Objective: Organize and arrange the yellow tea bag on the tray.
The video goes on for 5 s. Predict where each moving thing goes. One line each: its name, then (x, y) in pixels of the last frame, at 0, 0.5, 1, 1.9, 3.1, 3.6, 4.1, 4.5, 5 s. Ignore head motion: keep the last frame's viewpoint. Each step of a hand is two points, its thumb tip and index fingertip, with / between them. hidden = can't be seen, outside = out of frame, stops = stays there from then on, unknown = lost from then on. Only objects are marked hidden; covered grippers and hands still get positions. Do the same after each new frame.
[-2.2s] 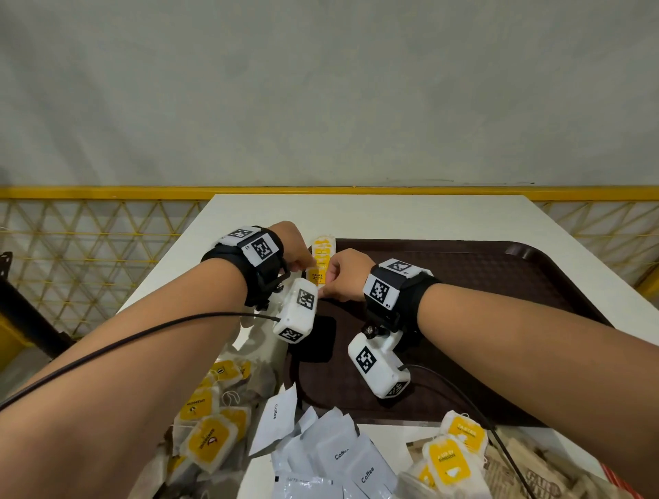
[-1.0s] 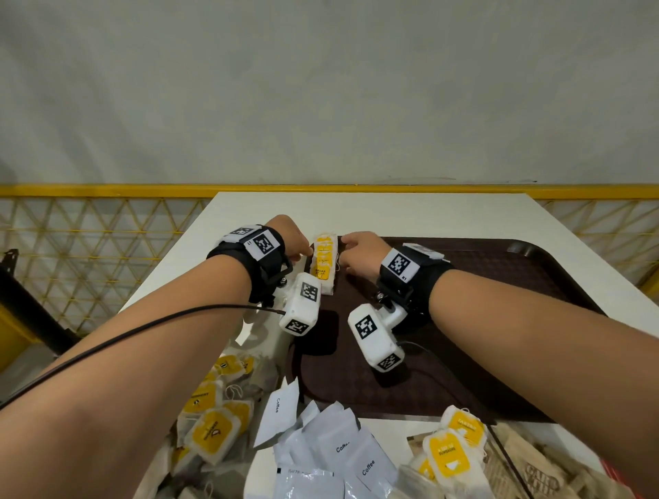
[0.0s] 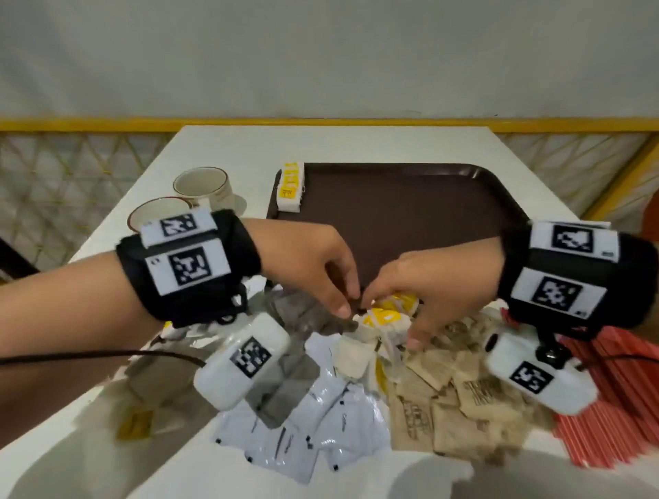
stack of yellow-tagged tea bags: (384, 321) (388, 287) (366, 265) (340, 263) (352, 284) (351, 277) (335, 271) (340, 272) (351, 284)
yellow-tagged tea bag: hidden hidden hidden (372, 322) hidden hidden (385, 330) (395, 346) (367, 316)
left hand: (354, 314)/(359, 301) (363, 303)/(359, 302) (356, 261)/(357, 251) (342, 256)/(344, 254) (343, 279)/(335, 251) (342, 266)/(341, 250) (328, 261)/(328, 258) (334, 265)/(333, 260) (350, 282)/(339, 272)
right hand: (403, 350)/(358, 309) (391, 306)/(373, 282) (401, 285)/(383, 243) (363, 269)/(354, 245) (356, 299)/(330, 253) (350, 271)/(344, 226) (397, 362)/(358, 330) (401, 340)/(384, 315) (374, 299)/(372, 291)

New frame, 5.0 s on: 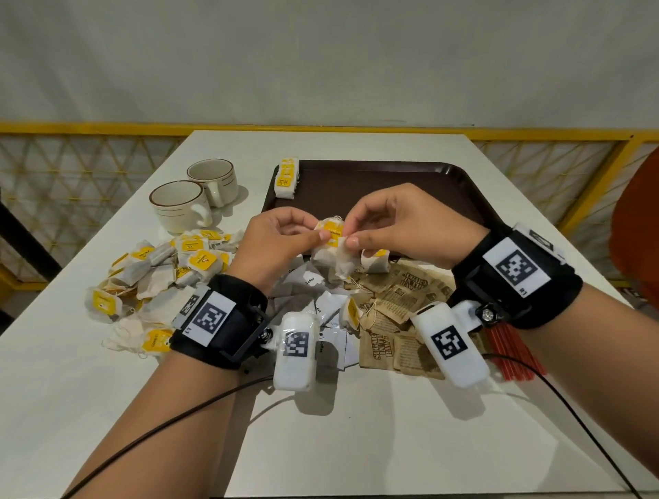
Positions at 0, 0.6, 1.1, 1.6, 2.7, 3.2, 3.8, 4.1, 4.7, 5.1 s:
stack of yellow-tagged tea bags: (329, 237) (342, 247) (341, 247) (323, 232) (324, 231) (330, 238) (338, 240) (310, 229) (302, 225) (305, 226)
yellow-tagged tea bag: (351, 313) (351, 313) (351, 313) (352, 310) (360, 309) (338, 248) (341, 244) hidden hidden hidden
yellow-tagged tea bag: (376, 260) (376, 260) (376, 260) (376, 260) (376, 260) (376, 260) (376, 260) (374, 259) (339, 245) (337, 268)
left hand: (329, 236)/(320, 228) (335, 243)/(334, 233) (348, 249)/(344, 233) (318, 227)/(317, 219) (320, 225)/(319, 218) (328, 237)/(328, 225) (338, 232)/(338, 224) (307, 226)/(304, 215) (300, 221)/(297, 210) (302, 221)/(299, 210)
right hand: (344, 240)/(343, 236) (350, 241)/(337, 206) (340, 237)/(336, 206) (343, 325)/(340, 291) (349, 339)/(328, 296) (345, 240)/(341, 222) (348, 237)/(342, 218) (373, 253)/(371, 232) (347, 228)/(345, 230) (338, 259)/(348, 263)

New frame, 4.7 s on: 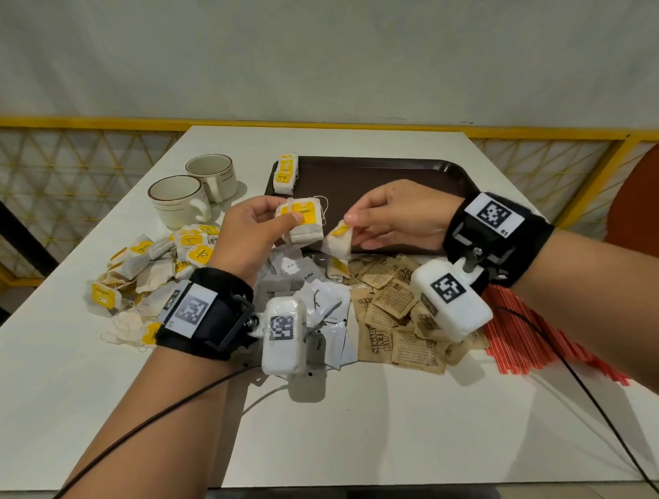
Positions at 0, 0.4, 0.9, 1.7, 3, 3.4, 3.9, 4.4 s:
stack of yellow-tagged tea bags: (302, 220) (305, 221) (309, 224) (310, 226) (291, 190) (285, 195) stops
yellow-tagged tea bag: (339, 240) (336, 262) (332, 263) (336, 275) hidden hidden hidden hidden
left hand: (300, 216)/(297, 205) (302, 216)/(299, 205) (307, 219)/(303, 209) (307, 221)/(303, 210) (281, 178)/(285, 176) (280, 182)/(280, 174) (269, 176)/(276, 174) (275, 174)/(281, 173)
right hand: (347, 224)/(344, 225) (337, 254)/(347, 259) (325, 255)/(341, 256) (330, 274)/(335, 261) (294, 187)/(282, 170) (299, 174)/(300, 167) (294, 189)/(296, 179) (297, 187)/(297, 178)

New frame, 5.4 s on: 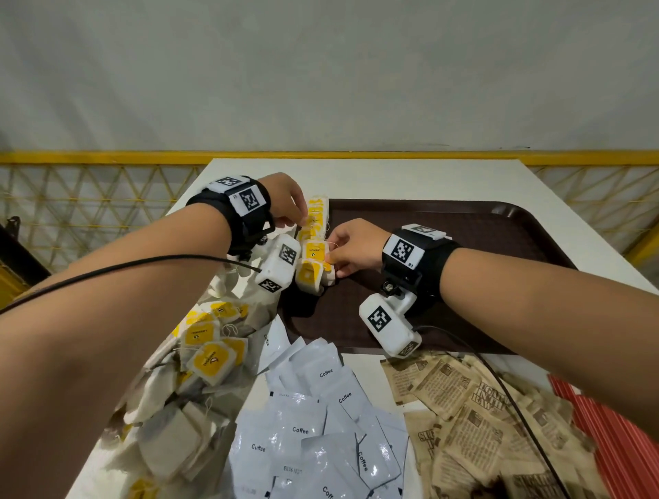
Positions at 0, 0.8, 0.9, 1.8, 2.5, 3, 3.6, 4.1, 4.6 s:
stack of yellow-tagged tea bags: (313, 265) (313, 266) (312, 266) (309, 266) (308, 274) (301, 280) stops
left hand: (305, 223)/(304, 219) (301, 241)/(296, 240) (300, 238)/(294, 236) (302, 236)/(303, 238) (305, 266)/(295, 264) (298, 274)/(292, 268) (292, 264)/(294, 261) (300, 254)/(297, 251) (293, 266)/(290, 266)
right hand: (327, 261)/(328, 256) (326, 262)/(321, 254) (326, 262)/(321, 256) (316, 259)/(322, 254) (315, 267)/(329, 256) (335, 271)/(331, 256) (324, 262)/(331, 254) (324, 280)/(319, 271) (329, 285)/(317, 280)

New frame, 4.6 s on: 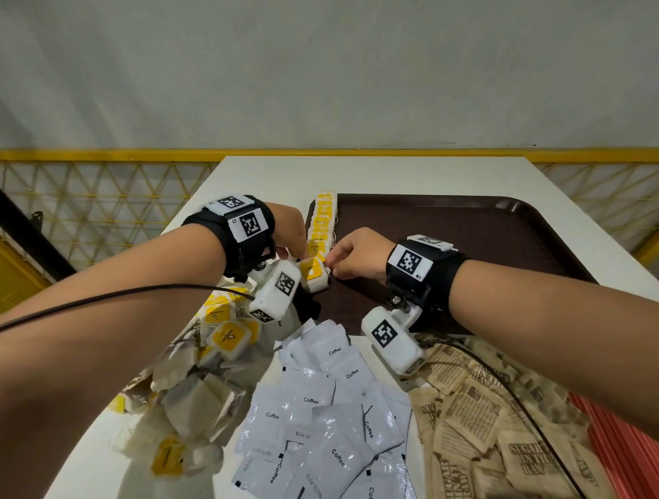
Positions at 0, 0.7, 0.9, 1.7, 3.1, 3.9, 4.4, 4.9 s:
stack of yellow-tagged tea bags: (314, 270) (319, 257) (318, 259) (315, 267) (319, 257) stops
left hand: (303, 255)/(300, 256) (310, 245)/(308, 243) (312, 240)/(304, 238) (306, 261)/(306, 259) (311, 242)/(305, 242) (309, 247)/(296, 253) (296, 236)/(297, 241) (304, 225)/(305, 224)
right hand: (338, 273)/(326, 268) (342, 275)/(323, 276) (331, 270)/(321, 275) (315, 291)/(330, 284) (328, 285)/(313, 281) (340, 261)/(332, 255) (340, 258)/(330, 247) (331, 254)/(329, 244)

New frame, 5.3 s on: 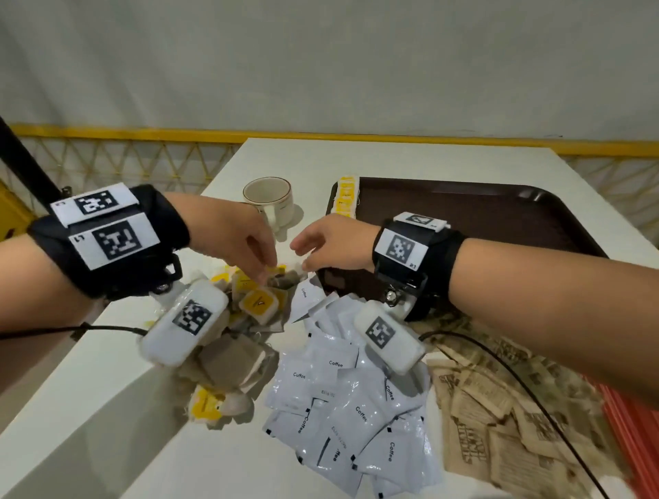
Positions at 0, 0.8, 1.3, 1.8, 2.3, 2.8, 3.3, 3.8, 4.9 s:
yellow-tagged tea bag: hidden (257, 265) (321, 243) (436, 280) (432, 293) (435, 296) (421, 293) (417, 275) (421, 282)
bunch of yellow-tagged tea bags: hidden hidden (362, 255) (441, 306) (455, 315) (449, 328) (456, 313) (453, 308) (467, 305)
left hand: (269, 282)/(276, 272) (259, 254)/(259, 255) (327, 224)/(335, 238) (438, 284)/(437, 300) (426, 290)/(435, 300) (429, 291)/(441, 293) (416, 281)/(423, 282) (413, 264)/(418, 266) (418, 272)/(429, 272)
right hand: (302, 267)/(293, 248) (285, 273)/(289, 269) (369, 250)/(371, 242) (441, 284)/(435, 257) (467, 285)/(457, 276) (453, 307)/(437, 283) (454, 299)/(456, 295) (471, 295)/(457, 267) (473, 295)/(463, 263)

